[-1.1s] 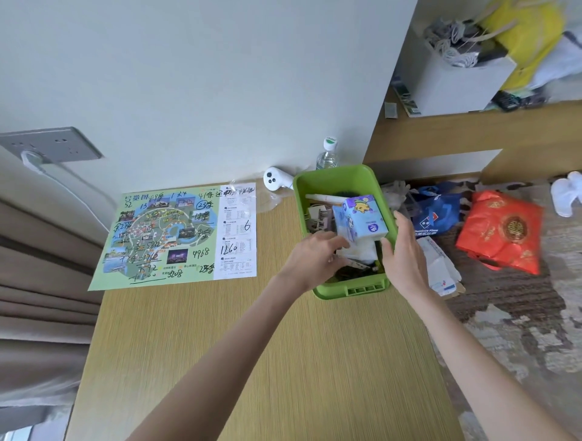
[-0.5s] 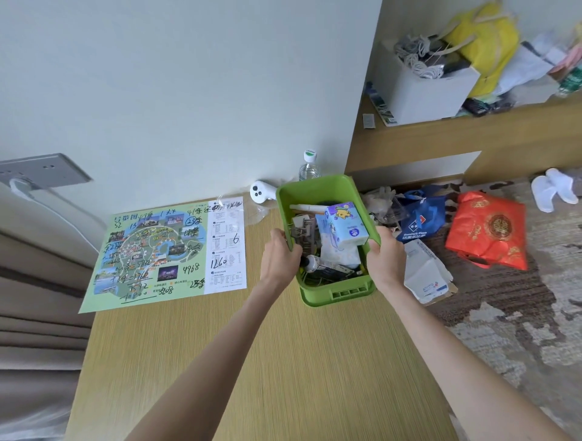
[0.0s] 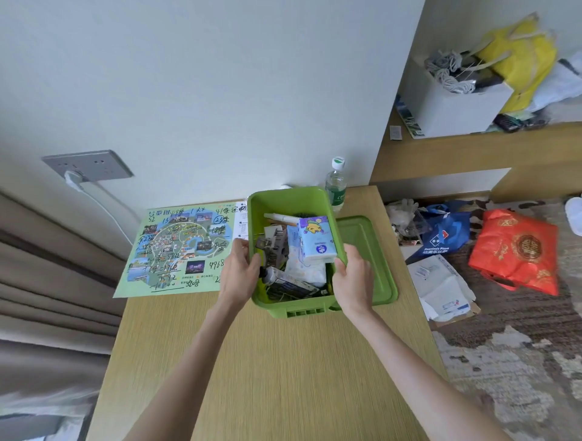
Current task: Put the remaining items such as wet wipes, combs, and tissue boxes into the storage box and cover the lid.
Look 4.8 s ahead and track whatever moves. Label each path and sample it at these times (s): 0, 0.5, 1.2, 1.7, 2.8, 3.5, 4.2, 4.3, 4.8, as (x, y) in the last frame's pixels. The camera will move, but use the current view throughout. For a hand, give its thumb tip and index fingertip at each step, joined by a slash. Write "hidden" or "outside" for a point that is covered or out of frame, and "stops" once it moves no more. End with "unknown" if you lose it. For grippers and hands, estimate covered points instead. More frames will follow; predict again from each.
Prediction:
green plastic storage box: (296, 252) (252, 281) (255, 349) (255, 349) (255, 349) (255, 349) (255, 349) (257, 348) (258, 344)
green plastic lid: (371, 257) (371, 257) (349, 261) (347, 253) (238, 292) (238, 294) (240, 290) (246, 288) (244, 276)
left hand: (255, 255)/(250, 256) (223, 282)/(214, 283) (233, 290)/(213, 283) (234, 286)/(209, 284) (208, 271)/(205, 272) (211, 276)/(212, 283) (215, 263)/(205, 245) (218, 252)/(207, 232) (225, 240)/(219, 219)
right hand: (340, 259)/(344, 245) (296, 285)/(301, 275) (350, 312)/(337, 292) (355, 257)/(358, 261) (300, 287)/(307, 275) (303, 299)/(305, 287) (297, 281)/(299, 255) (289, 264)/(292, 237) (278, 236)/(282, 212)

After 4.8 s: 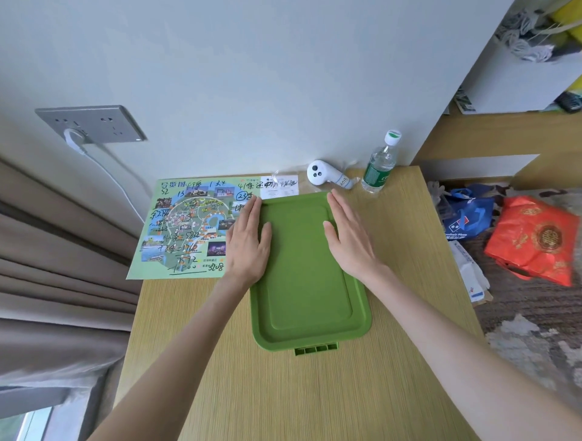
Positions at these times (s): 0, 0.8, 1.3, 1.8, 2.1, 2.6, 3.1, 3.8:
green plastic storage box: (314, 348) (324, 347) (306, 325) (304, 320) (302, 321) (274, 287) (188, 239) (185, 215)
green plastic lid: (304, 271) (308, 271) (315, 272) (313, 268) (312, 269) (285, 233) (193, 193) (187, 179)
left hand: (265, 222)/(257, 197) (251, 204)/(252, 214) (238, 246)/(239, 267) (249, 227)/(244, 237) (250, 225)/(258, 246) (210, 197)/(218, 230) (120, 184)/(115, 210) (123, 171)/(118, 193)
right hand: (328, 221)/(332, 193) (350, 257)/(359, 276) (339, 228)/(352, 235) (370, 263)/(388, 265) (378, 271)/(371, 277) (351, 217)/(351, 246) (246, 168)/(271, 185) (235, 158)/(257, 168)

